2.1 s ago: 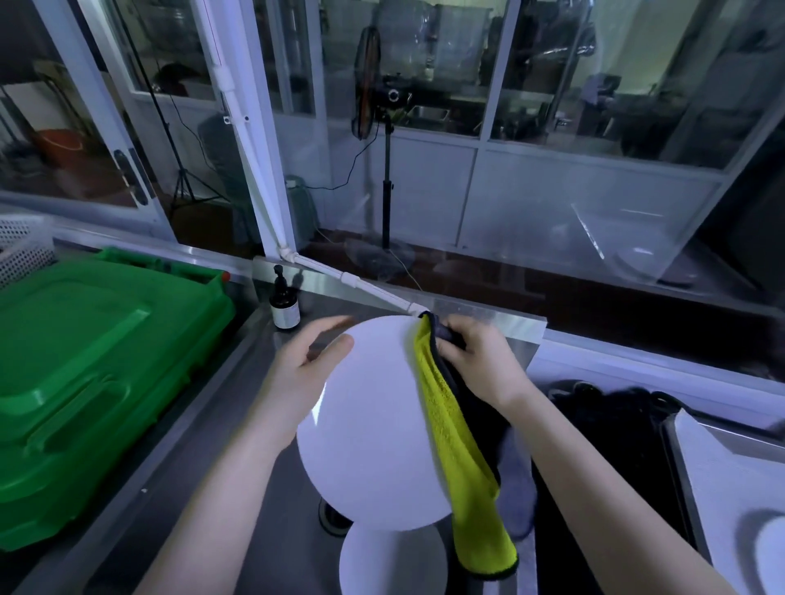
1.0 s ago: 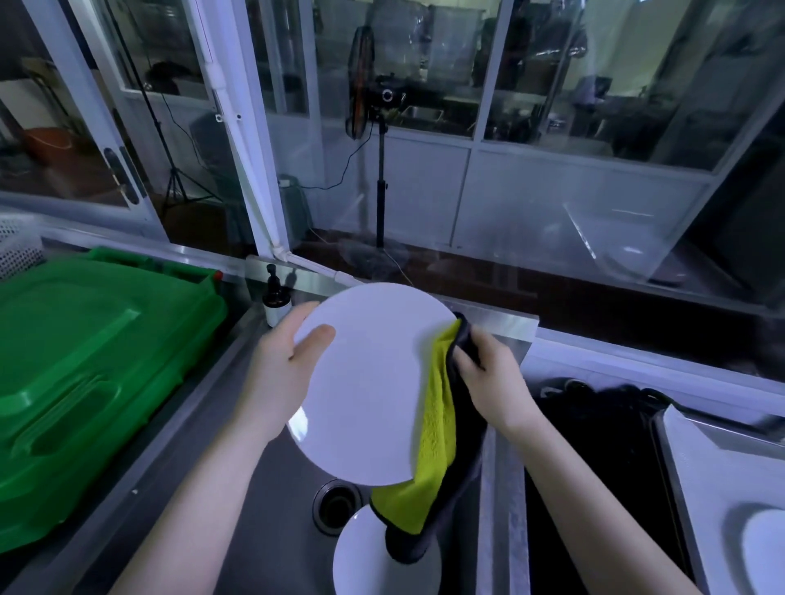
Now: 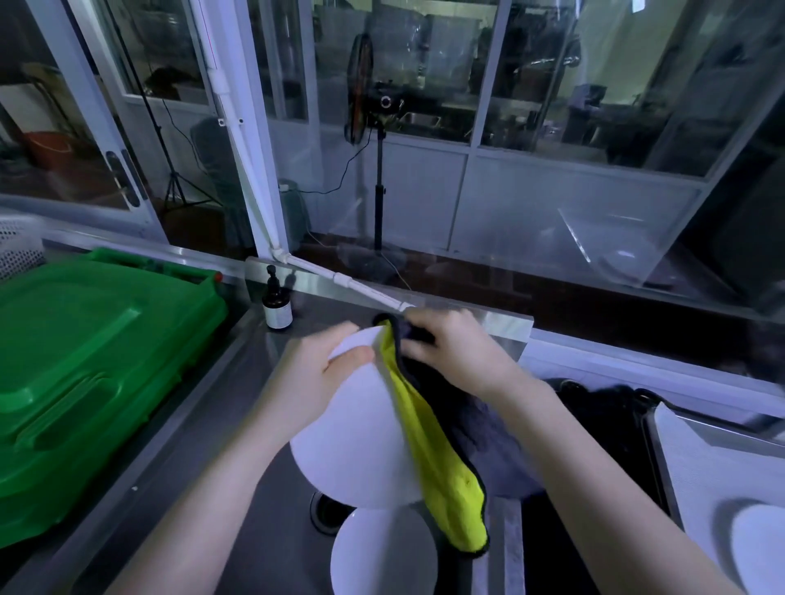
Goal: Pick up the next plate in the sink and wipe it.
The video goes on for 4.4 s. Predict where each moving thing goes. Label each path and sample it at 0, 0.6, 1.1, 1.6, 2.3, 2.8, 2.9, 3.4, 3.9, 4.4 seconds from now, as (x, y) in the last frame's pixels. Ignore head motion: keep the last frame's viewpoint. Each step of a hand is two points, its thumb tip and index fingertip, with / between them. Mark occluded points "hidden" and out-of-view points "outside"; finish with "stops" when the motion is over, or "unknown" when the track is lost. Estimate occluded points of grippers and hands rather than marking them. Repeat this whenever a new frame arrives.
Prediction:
white round plate: (375, 417) (376, 396) (384, 377) (373, 409) (374, 405) (378, 378) (374, 404) (381, 366) (383, 371) (372, 409)
yellow and grey cloth: (451, 436) (437, 445) (405, 456) (448, 426) (446, 427) (426, 426) (446, 419) (422, 454) (424, 435) (450, 432)
left hand: (368, 343)/(336, 361) (341, 326)/(334, 347) (332, 367)/(328, 366) (371, 353)/(318, 369) (356, 348)/(348, 345) (335, 351)/(334, 341) (363, 356)/(345, 356) (332, 331)/(335, 324) (325, 346)/(328, 340) (380, 352)/(333, 369)
right hand: (401, 342)/(411, 342) (444, 341)/(454, 352) (474, 357)/(476, 383) (416, 333)/(432, 339) (432, 326)/(452, 344) (444, 317)/(454, 327) (410, 325)/(421, 330) (460, 351)/(454, 365) (470, 330)/(477, 351) (408, 333)/(423, 344)

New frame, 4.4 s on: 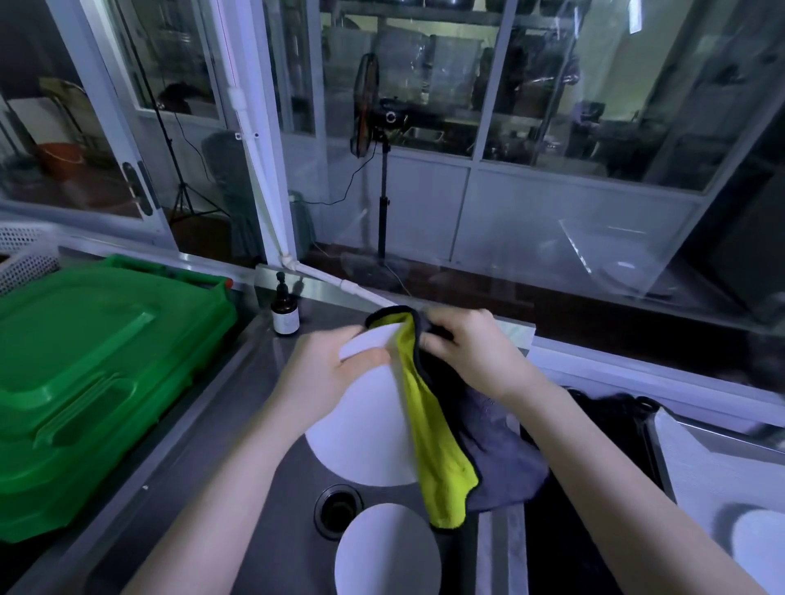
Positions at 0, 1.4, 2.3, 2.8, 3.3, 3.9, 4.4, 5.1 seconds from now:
white round plate: (383, 404) (385, 392) (396, 358) (379, 403) (367, 386) (363, 368) (372, 367) (362, 368)
yellow and grey cloth: (456, 427) (456, 422) (411, 431) (446, 423) (392, 438) (386, 427) (386, 425) (395, 409)
left hand: (390, 351)/(346, 366) (362, 338)/(363, 311) (349, 362)/(347, 352) (389, 363)/(380, 354) (367, 335)/(338, 332) (350, 357)/(342, 337) (352, 354)/(350, 336) (333, 348)/(334, 320)
right hand: (416, 333)/(431, 343) (449, 333)/(459, 350) (476, 335)/(477, 356) (426, 352)/(438, 361) (412, 425)/(398, 392) (382, 367)/(377, 337) (376, 390)/(361, 350) (404, 322)/(398, 299)

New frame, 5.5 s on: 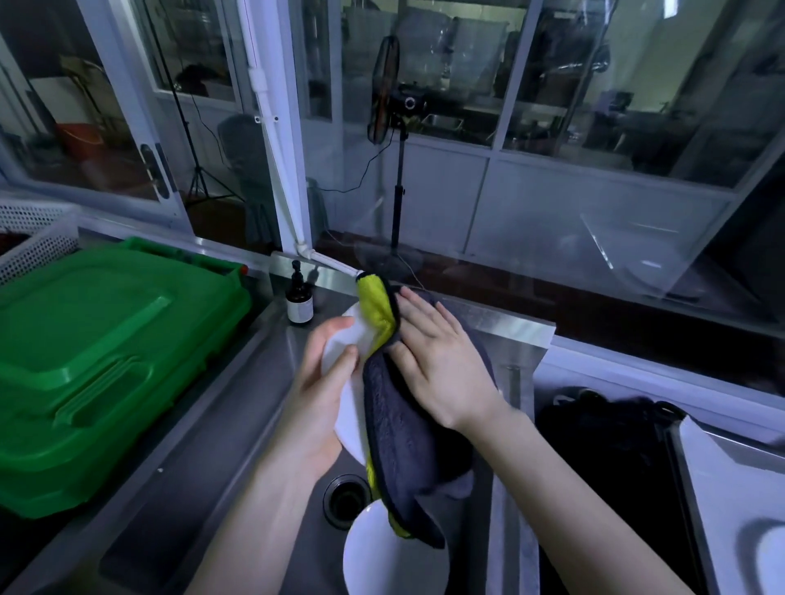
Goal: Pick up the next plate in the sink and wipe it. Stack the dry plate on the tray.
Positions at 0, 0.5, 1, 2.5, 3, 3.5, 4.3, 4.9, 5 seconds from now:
white round plate: (374, 374) (374, 349) (376, 359) (413, 364) (461, 370) (586, 412) outside outside outside
yellow and grey cloth: (415, 411) (391, 426) (411, 446) (425, 475) (537, 526) (636, 580) outside outside outside
left hand: (354, 348)/(361, 322) (325, 325)/(314, 302) (314, 334)/(310, 314) (361, 335)/(351, 315) (418, 329)/(401, 313) (550, 341)/(543, 347) outside (747, 556)/(769, 538) (743, 564)/(769, 547)
right hand: (394, 339)/(384, 306) (404, 427)/(387, 387) (444, 375)/(442, 327) (462, 461)/(446, 416) (490, 454)/(513, 402) (686, 462)/(693, 463) outside outside outside

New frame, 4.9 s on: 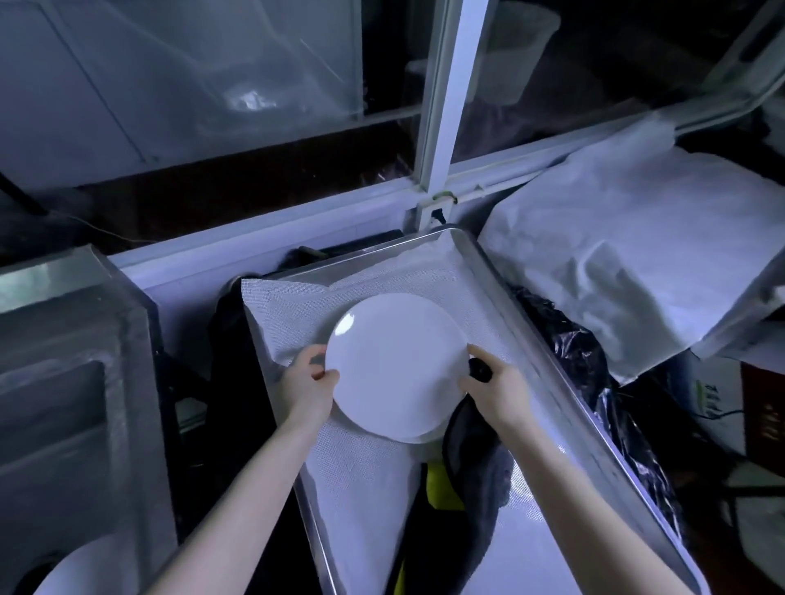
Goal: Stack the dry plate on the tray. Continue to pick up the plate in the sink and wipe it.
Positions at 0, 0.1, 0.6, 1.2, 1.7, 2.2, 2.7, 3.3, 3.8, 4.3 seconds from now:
white round plate: (397, 364) (403, 368) (412, 371) (400, 355) stops
yellow and grey cloth: (464, 485) (464, 486) (464, 494) (344, 566) outside outside (223, 590) outside outside outside
white round plate: (83, 573) (83, 573) (83, 573) (83, 573) (83, 573) (83, 573) outside outside outside outside
left hand: (333, 374)/(336, 350) (335, 382)/(342, 356) (346, 382)/(349, 358) (211, 452)/(207, 430) outside outside outside outside outside outside
right hand: (466, 387)/(453, 358) (472, 389)/(461, 365) (480, 390)/(467, 365) (221, 464)/(209, 427) outside outside/(91, 571) (135, 578)/(155, 538) (57, 567)/(75, 543) outside outside

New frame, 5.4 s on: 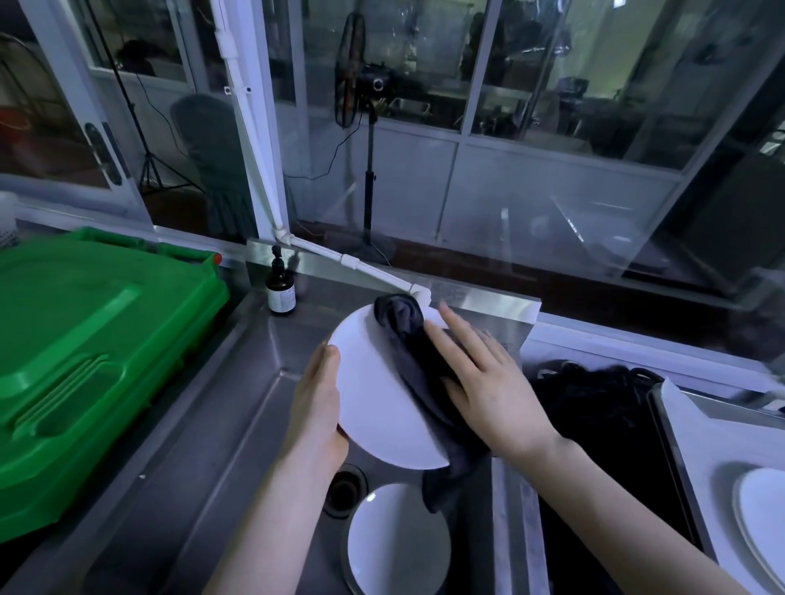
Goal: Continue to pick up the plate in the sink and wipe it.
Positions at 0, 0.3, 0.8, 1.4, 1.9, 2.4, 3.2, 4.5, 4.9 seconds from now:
yellow and grey cloth: (435, 393) (431, 389) (433, 392) (419, 401) (395, 406) (419, 386) (409, 414) (412, 421) (403, 420)
white round plate: (400, 384) (414, 388) (392, 388) (391, 382) (417, 379) (400, 384) (424, 396) (400, 418) (382, 385)
left hand: (334, 349)/(355, 341) (339, 352)/(364, 363) (327, 346)/(348, 354) (329, 348)/(347, 357) (331, 345)/(357, 359) (329, 348)/(354, 365) (329, 353)/(357, 370) (352, 362)/(358, 362) (319, 352)/(325, 363)
right hand: (451, 374)/(429, 326) (380, 442)/(354, 410) (426, 396)/(399, 359) (395, 339)/(398, 290) (363, 400)/(353, 350) (378, 437)/(361, 386) (359, 414)/(353, 356) (417, 361)/(431, 354) (437, 370)/(438, 368)

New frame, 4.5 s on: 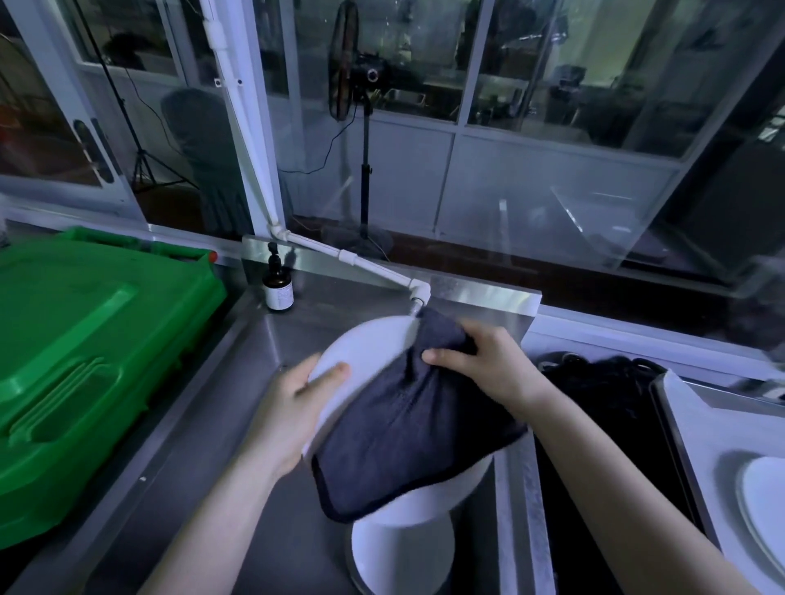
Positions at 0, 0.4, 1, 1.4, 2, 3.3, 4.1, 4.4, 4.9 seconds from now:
yellow and grey cloth: (415, 420) (405, 419) (420, 415) (433, 408) (427, 425) (420, 419) (427, 410) (424, 407) (415, 414)
white round plate: (402, 417) (384, 383) (397, 407) (406, 386) (391, 387) (392, 373) (395, 392) (391, 398) (384, 411)
left hand: (352, 360)/(359, 361) (318, 351)/(325, 363) (360, 343)/(357, 321) (367, 360)/(367, 336) (353, 342)/(347, 357) (336, 324)/(341, 334) (363, 341)/(342, 364) (374, 346)/(321, 364) (397, 350)/(361, 359)
right hand: (419, 358)/(433, 350) (439, 366)/(440, 364) (439, 356)/(446, 353) (454, 349)/(462, 344) (447, 369)/(451, 369) (454, 367)/(453, 363) (442, 353)/(450, 352) (433, 352)/(446, 347) (407, 363)/(417, 355)

